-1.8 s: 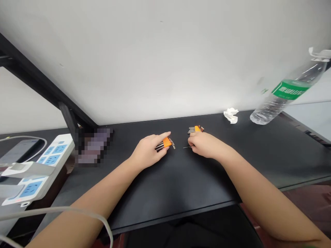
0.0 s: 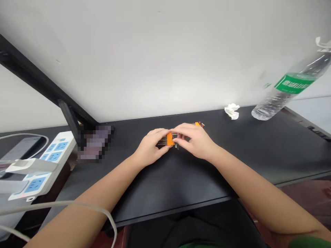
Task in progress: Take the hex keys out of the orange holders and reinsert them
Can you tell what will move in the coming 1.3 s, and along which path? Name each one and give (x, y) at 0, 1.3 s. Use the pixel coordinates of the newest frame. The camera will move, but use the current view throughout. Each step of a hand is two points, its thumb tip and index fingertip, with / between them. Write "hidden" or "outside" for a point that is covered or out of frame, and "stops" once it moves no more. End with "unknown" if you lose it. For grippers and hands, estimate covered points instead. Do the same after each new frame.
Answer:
orange holder with hex keys: (170, 139) (157, 132)
left hand: (170, 145)/(172, 132) (157, 138)/(159, 128)
right hand: (177, 138)/(171, 136) (191, 151)/(190, 151)

